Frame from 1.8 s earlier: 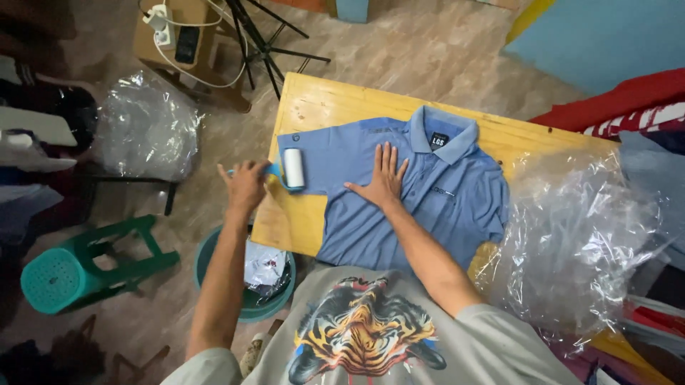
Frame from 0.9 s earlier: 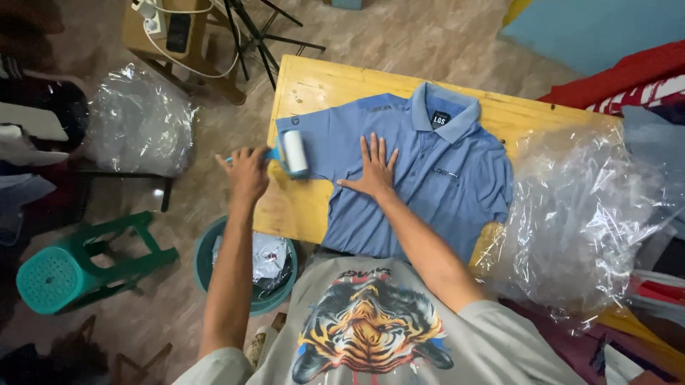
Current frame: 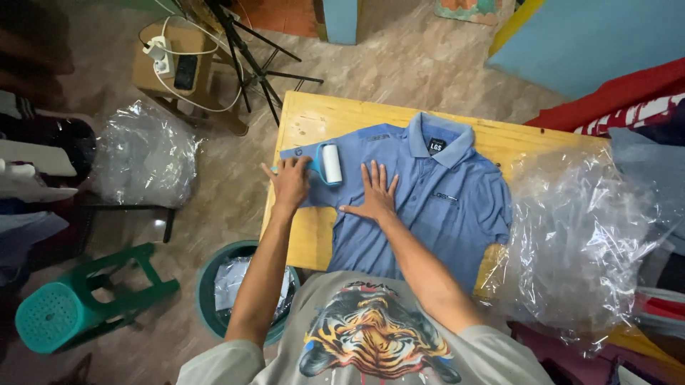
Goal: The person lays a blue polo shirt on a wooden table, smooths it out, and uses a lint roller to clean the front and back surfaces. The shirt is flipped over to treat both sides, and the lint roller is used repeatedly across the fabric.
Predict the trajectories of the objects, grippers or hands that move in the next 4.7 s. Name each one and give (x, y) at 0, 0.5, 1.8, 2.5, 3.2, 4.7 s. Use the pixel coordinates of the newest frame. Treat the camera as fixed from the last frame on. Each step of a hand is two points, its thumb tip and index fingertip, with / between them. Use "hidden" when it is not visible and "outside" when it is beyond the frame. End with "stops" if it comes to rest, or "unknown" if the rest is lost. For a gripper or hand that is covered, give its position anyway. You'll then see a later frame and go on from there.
lint roller with blue handle: (322, 165) (311, 149) (381, 140) (390, 130) (300, 151) (277, 170)
left hand: (306, 175)/(311, 160) (297, 160)/(297, 147) (361, 141)/(370, 133) (371, 134)/(381, 124) (282, 157)/(287, 149) (262, 178)/(265, 166)
right hand: (340, 210)/(363, 163) (340, 210)/(363, 164) (388, 177)/(412, 132) stops

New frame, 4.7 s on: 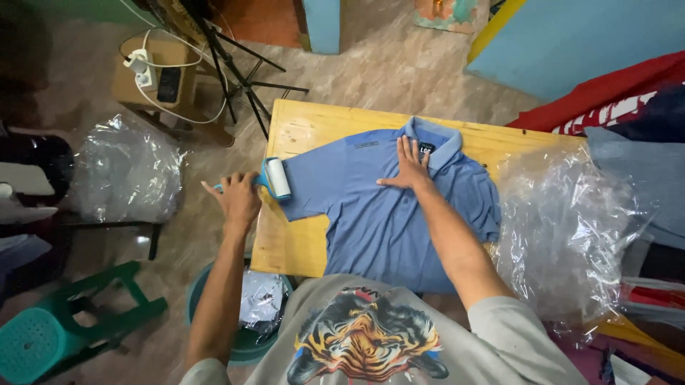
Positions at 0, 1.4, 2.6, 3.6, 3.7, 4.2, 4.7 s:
blue polo shirt: (401, 209) (401, 209) (397, 209) (358, 202) (351, 199) stops
lint roller with blue handle: (269, 180) (265, 206) (343, 172) (303, 167) (297, 165) (319, 159) (378, 144)
left hand: (254, 188)/(257, 176) (249, 214)/(252, 204) (326, 185)/(321, 171) (292, 184)/(284, 172) (286, 181)/(278, 170) (309, 175)/(301, 162) (357, 151)/(354, 137)
right hand: (378, 184)/(399, 139) (329, 203)/(339, 173) (397, 206)/(414, 185) (400, 189)/(421, 167) (395, 182)/(414, 162) (441, 189)/(464, 175) (448, 207)/(462, 194)

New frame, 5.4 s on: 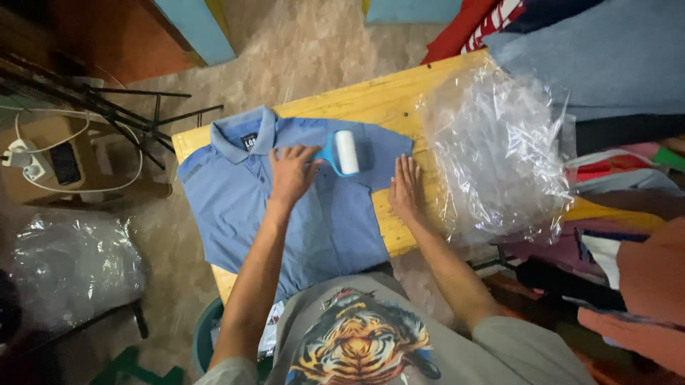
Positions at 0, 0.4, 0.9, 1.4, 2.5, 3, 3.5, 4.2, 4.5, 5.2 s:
blue polo shirt: (291, 203) (291, 203) (291, 203) (291, 203) (291, 203) (291, 203) (291, 203) (291, 203) (291, 203) (308, 198)
lint roller with blue handle: (336, 153) (354, 170) (306, 153) (378, 145) (377, 152) (377, 162) (279, 162) (250, 177) (253, 206) (270, 213)
left hand: (319, 163)/(320, 147) (339, 174)/(343, 164) (294, 158)/(294, 148) (364, 149)/(367, 139) (362, 154)/(367, 143) (359, 164)/(367, 154) (260, 170)/(265, 156) (237, 193)/(232, 179) (241, 219)/(237, 207) (272, 232)/(261, 229)
right hand: (392, 178)/(397, 157) (393, 190)/(402, 174) (389, 195)/(403, 175) (394, 196)/(396, 183) (397, 195)/(399, 188) (396, 194)/(399, 186) (396, 195)/(397, 187) (394, 196)/(395, 188) (391, 196)/(393, 188) (332, 191)/(331, 167)

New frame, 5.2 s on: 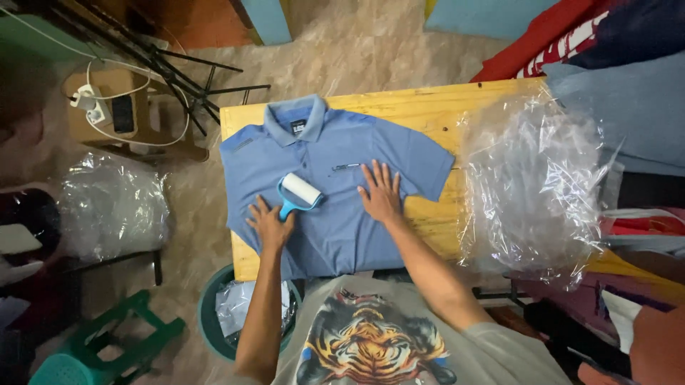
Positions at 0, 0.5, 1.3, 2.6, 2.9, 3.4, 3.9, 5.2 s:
blue polo shirt: (334, 190) (359, 173) (354, 177) (354, 177) (354, 177) (354, 177) (354, 177) (365, 163)
lint roller with blue handle: (295, 197) (322, 146) (296, 187) (357, 218) (341, 247) (354, 248) (343, 239) (342, 181)
left hand: (294, 215)/(284, 210) (323, 162)/(314, 157) (300, 204)/(290, 196) (344, 229)/(347, 215) (323, 251)/(332, 240) (340, 253)/(344, 241) (333, 252)/(324, 244) (335, 200)/(327, 196)
right hand: (359, 188)/(362, 165) (395, 145)/(399, 121) (393, 202)/(402, 176) (397, 222)/(408, 197) (404, 238)/(415, 216) (403, 245)/(415, 223) (404, 251)/(418, 230) (405, 205)/(418, 180)

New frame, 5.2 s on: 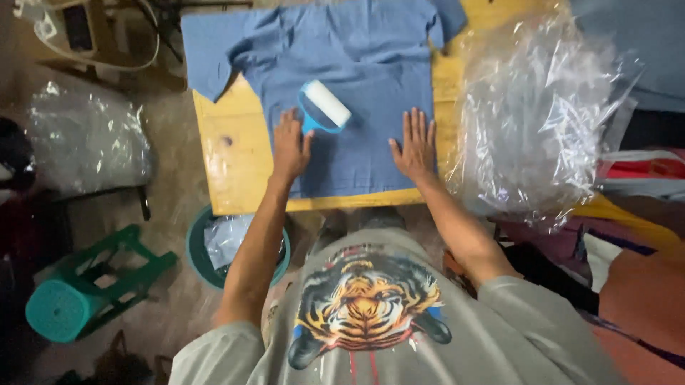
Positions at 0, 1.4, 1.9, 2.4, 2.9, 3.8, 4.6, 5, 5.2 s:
blue polo shirt: (348, 91) (345, 108) (345, 108) (345, 108) (345, 108) (345, 108) (340, 110) (357, 109) (360, 108)
lint roller with blue handle: (320, 110) (337, 196) (337, 194) (313, 201) (371, 204) (282, 168) (244, 153) (241, 158) (241, 158)
left hand: (312, 132)/(303, 126) (319, 202)/(325, 191) (314, 200)/(326, 188) (295, 209)/(303, 195) (355, 206)/(363, 198) (267, 181)/(262, 170) (247, 170)/(236, 168) (316, 125)/(292, 104) (329, 116)/(294, 96)
right hand: (389, 140)/(405, 112) (409, 195)/(418, 174) (400, 200)/(420, 174) (400, 201)/(419, 175) (400, 200)/(419, 175) (385, 192)/(398, 158) (372, 138)/(376, 132) (388, 202)/(389, 201) (387, 212)/(388, 210)

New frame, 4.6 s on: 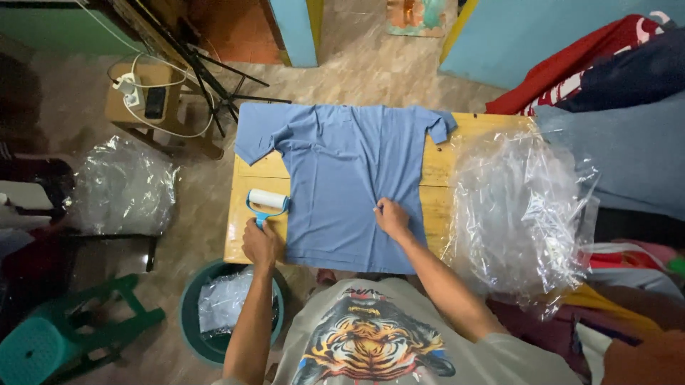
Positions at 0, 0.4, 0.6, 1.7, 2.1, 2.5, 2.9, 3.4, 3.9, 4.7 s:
blue polo shirt: (351, 184) (366, 184) (368, 184) (368, 212) (350, 210) (340, 210) (337, 204) (343, 212) (364, 300) (372, 320)
left hand: (265, 222)/(255, 220) (330, 191)/(313, 172) (341, 187)/(315, 168) (325, 187)/(310, 147) (339, 190)/(333, 151) (341, 181)/(338, 160) (333, 183)/(334, 180) (325, 230)/(332, 219) (259, 335)/(266, 347) (256, 346)/(265, 340)
right hand: (375, 210)/(380, 206) (386, 269)/(387, 269) (384, 279)/(385, 278) (392, 180)/(376, 173) (395, 138)/(391, 134) (353, 216)/(367, 164) (378, 141)/(377, 131) (360, 209)/(364, 201) (461, 299)/(456, 293) (523, 299)/(512, 295)

